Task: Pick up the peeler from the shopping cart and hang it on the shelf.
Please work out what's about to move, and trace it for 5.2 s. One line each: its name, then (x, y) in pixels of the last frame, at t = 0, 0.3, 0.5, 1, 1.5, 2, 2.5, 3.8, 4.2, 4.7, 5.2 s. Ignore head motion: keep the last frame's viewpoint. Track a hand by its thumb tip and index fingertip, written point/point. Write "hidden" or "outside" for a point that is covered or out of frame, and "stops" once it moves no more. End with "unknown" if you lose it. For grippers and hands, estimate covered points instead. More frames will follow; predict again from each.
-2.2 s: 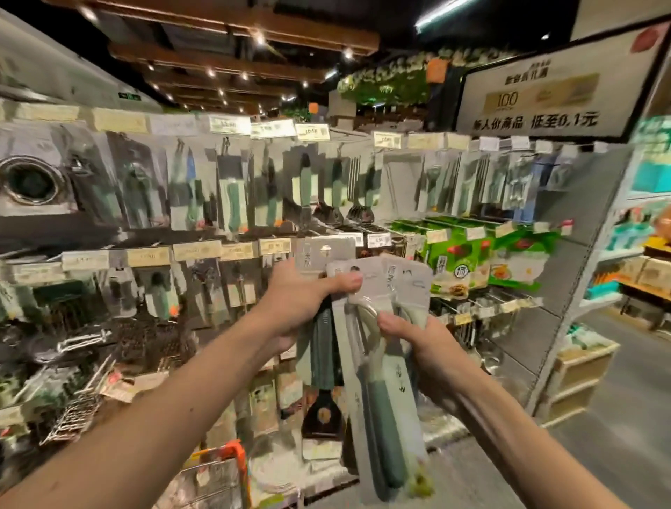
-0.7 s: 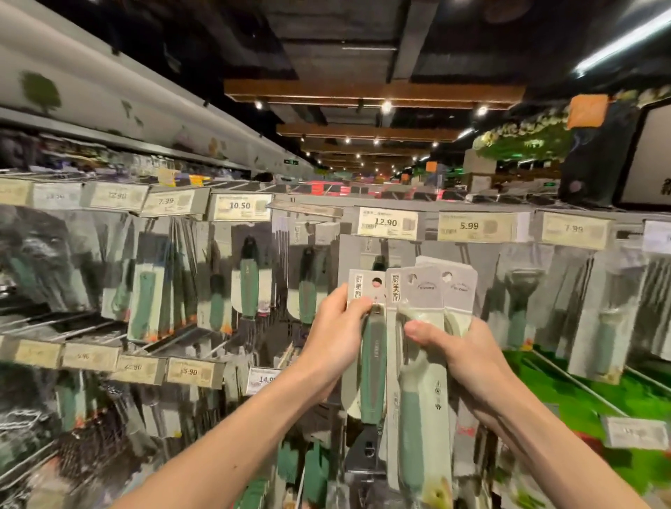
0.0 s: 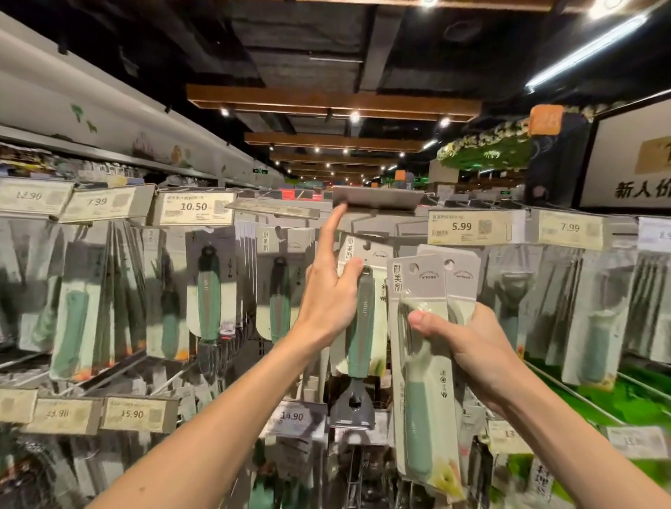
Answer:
green peeler with metal head on card: (360, 327) (363, 325) (361, 323) (466, 311) stops
green swivel peeler in blister pack: (424, 378) (426, 358) (426, 361) (451, 372) (509, 393) (595, 375) outside outside outside outside outside
green swivel peeler in blister pack: (461, 299) (460, 296) (459, 295) (475, 311) (523, 375) (657, 409) outside (665, 364) outside outside outside
green swivel peeler in blister pack: hidden hidden hidden hidden hidden (647, 406) (667, 367) (668, 359) outside outside outside
12.90 flip-up price tag: (377, 197) (375, 191) (375, 191) (379, 225) stops
left hand: (360, 258)/(348, 200) (357, 255)/(340, 196) (359, 258)/(336, 198) (387, 281)/(376, 245) (492, 313)/(473, 303) (558, 318)/(559, 306) (670, 276)/(642, 279) outside/(668, 326) outside (630, 293)/(642, 309) (638, 271)/(633, 234)
right hand: (402, 323)/(407, 301) (400, 315)/(404, 290) (408, 315)/(405, 292) (415, 325)/(419, 301) (473, 333)/(468, 316) outside/(625, 336) (659, 312)/(644, 308) (664, 305)/(628, 298) outside outside/(619, 294) outside

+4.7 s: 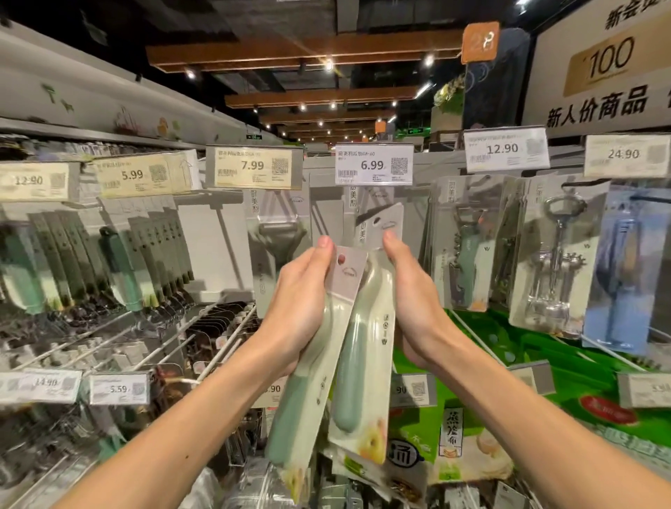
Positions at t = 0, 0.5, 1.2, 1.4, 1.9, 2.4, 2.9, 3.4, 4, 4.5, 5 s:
green swivel peeler in blister pack: (315, 367) (304, 304) (373, 274) (380, 269) (374, 255) (374, 255) (374, 255) (374, 255) (374, 255) (374, 255) hidden
green swivel peeler in blister pack: (369, 336) (388, 322) (437, 320) (432, 321) (401, 321) (382, 321) (333, 291) (283, 299) (204, 218) (195, 180) (201, 192)
green swivel peeler in blister pack: (373, 334) (391, 320) (432, 318) (428, 318) (407, 319) (395, 320) (412, 322) (424, 300) (423, 279) (397, 267) (375, 256)
6.99 flip-up price tag: (374, 165) (374, 165) (375, 121) (375, 123) (375, 164) (375, 164) (375, 164) (375, 164) (380, 127) (376, 121) (377, 121)
left hand: (328, 236)/(360, 254) (341, 211)/(341, 167) (356, 191)/(351, 113) (363, 198)/(340, 123) (430, 302)/(395, 275) (389, 298)/(379, 265) (351, 285)/(316, 253) (331, 245)/(309, 285) (364, 211)/(357, 111) (341, 222)/(355, 106) (338, 220)/(352, 104)
right hand: (377, 225)/(353, 238) (398, 245)/(384, 252) (442, 247)/(426, 252) (432, 242)/(418, 245) (418, 232)/(396, 229) (400, 259)/(380, 243) (415, 258)/(401, 244) (403, 254)/(407, 235) (390, 225)/(398, 213) (365, 212)/(371, 209) (361, 213)/(387, 203)

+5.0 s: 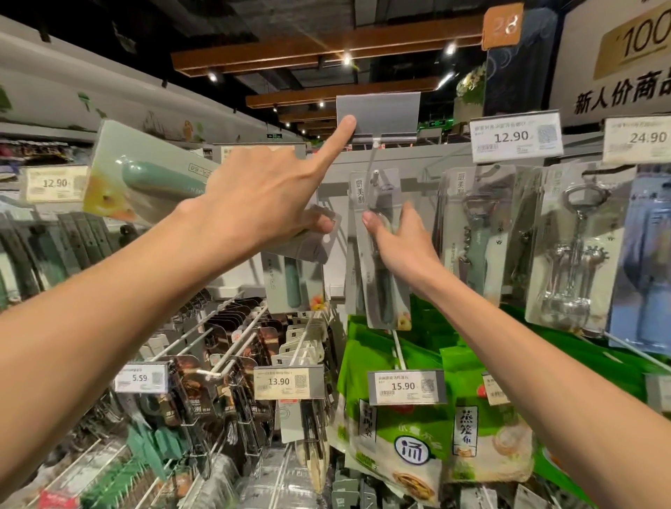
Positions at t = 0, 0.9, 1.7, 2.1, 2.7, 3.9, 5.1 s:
green swivel peeler in blister pack: (204, 191) (362, 277) (382, 259) stops
6.99 flip-up price tag: (377, 114) (378, 115) (377, 159) stops
left hand: (339, 216)/(350, 99) (374, 216)/(343, 120) (375, 264)/(357, 236) (360, 277)/(351, 266) outside outside outside
right hand: (366, 209)/(394, 198) (371, 241)/(382, 233) (377, 268)/(403, 225) (394, 282)/(409, 266) outside outside outside

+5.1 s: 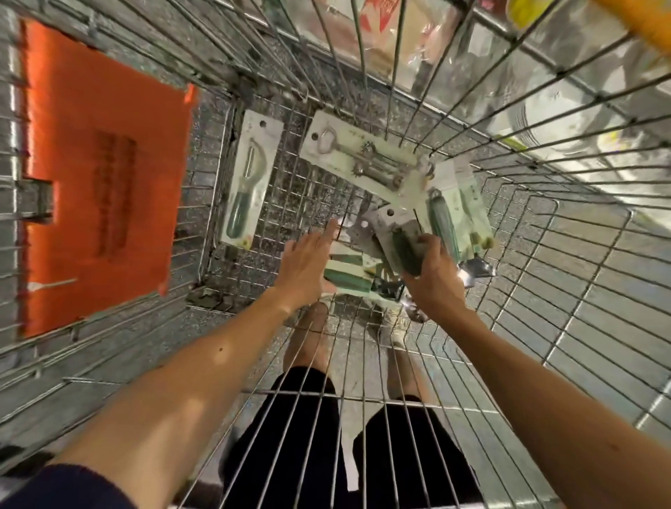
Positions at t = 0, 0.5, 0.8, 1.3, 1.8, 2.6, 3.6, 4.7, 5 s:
green peeler with metal head on card: (351, 279) (349, 293) (370, 314) (375, 372) hidden hidden hidden hidden hidden
green peeler with metal head on card: (351, 259) (358, 287) (378, 309) (396, 379) hidden hidden hidden hidden hidden
green peeler with metal head on card: (404, 247) (410, 266) (453, 280) (617, 481) hidden hidden hidden hidden hidden
left hand: (330, 290)/(330, 218) (328, 305)/(334, 275) (349, 316)/(360, 303) (337, 378)/(362, 343) unknown
right hand: (398, 272)/(418, 240) (405, 288)/(420, 255) (441, 306)/(456, 263) (530, 420)/(557, 410) unknown

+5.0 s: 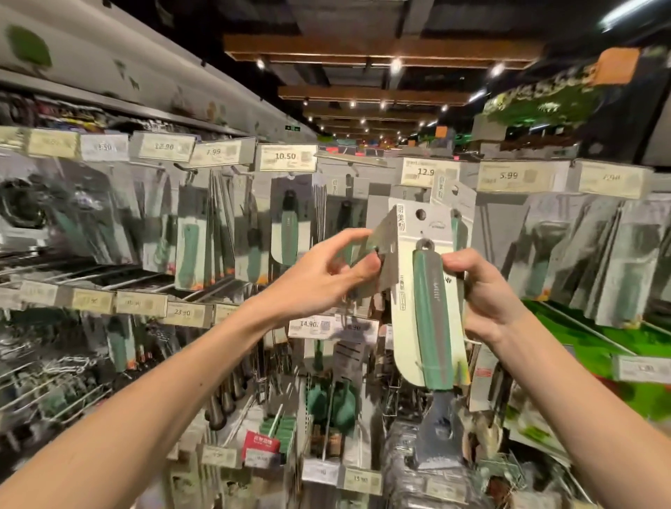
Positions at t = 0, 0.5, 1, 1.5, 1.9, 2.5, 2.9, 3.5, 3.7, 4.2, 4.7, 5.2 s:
green peeler with metal head on card: (372, 268) (345, 279) (345, 238) (346, 230) (344, 230) hidden hidden hidden hidden hidden hidden hidden
green peeler with metal head on card: (430, 325) (421, 307) (398, 307) (380, 302) (378, 296) (343, 262) (348, 233) (346, 231) (345, 231) (324, 217) hidden hidden
green peeler with metal head on card: (455, 231) (459, 229) (438, 242) (418, 244) (418, 246) (403, 251) (405, 258) (387, 263) (385, 266) (348, 259) (345, 233) (343, 232)
left hand: (380, 258)/(381, 227) (355, 237)/(357, 250) (346, 222)/(347, 215) (349, 225)/(324, 223) (343, 252)/(329, 227) (350, 266)/(338, 242) (355, 229)/(330, 211) (347, 232)/(322, 222) (349, 239)/(319, 220) (348, 269)/(332, 234) (347, 236)/(329, 195) (344, 242)/(324, 212)
right hand: (420, 258)/(382, 249) (444, 259)/(415, 247) (411, 260)/(414, 253) (393, 261)/(391, 246) (390, 259)/(388, 246) (381, 246)/(380, 240) (382, 250)/(384, 247) (364, 261)/(376, 242) (367, 258)/(378, 242) (353, 237)/(360, 236) (350, 222)/(371, 193) (347, 235)/(367, 214)

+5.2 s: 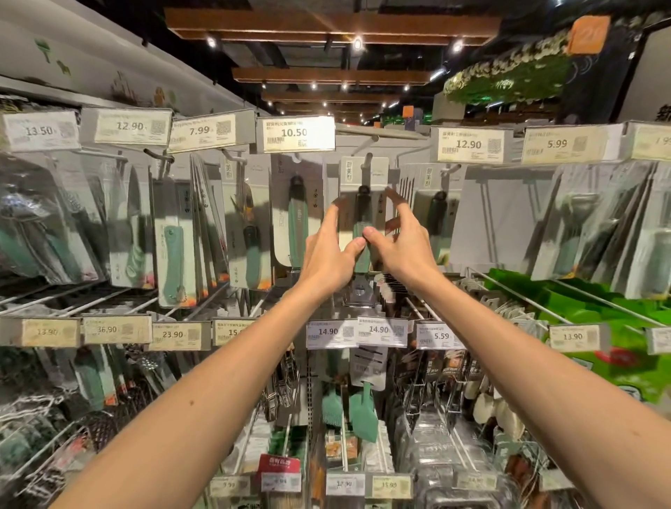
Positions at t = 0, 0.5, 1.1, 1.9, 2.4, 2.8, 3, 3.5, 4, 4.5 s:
green peeler with metal head on card: (363, 222) (374, 240) hidden hidden hidden hidden hidden hidden hidden hidden
left hand: (365, 235)/(335, 200) (363, 283)/(348, 295) outside outside outside outside outside outside outside outside
right hand: (367, 225)/(386, 199) (406, 310)/(414, 302) outside outside outside outside outside outside outside unknown

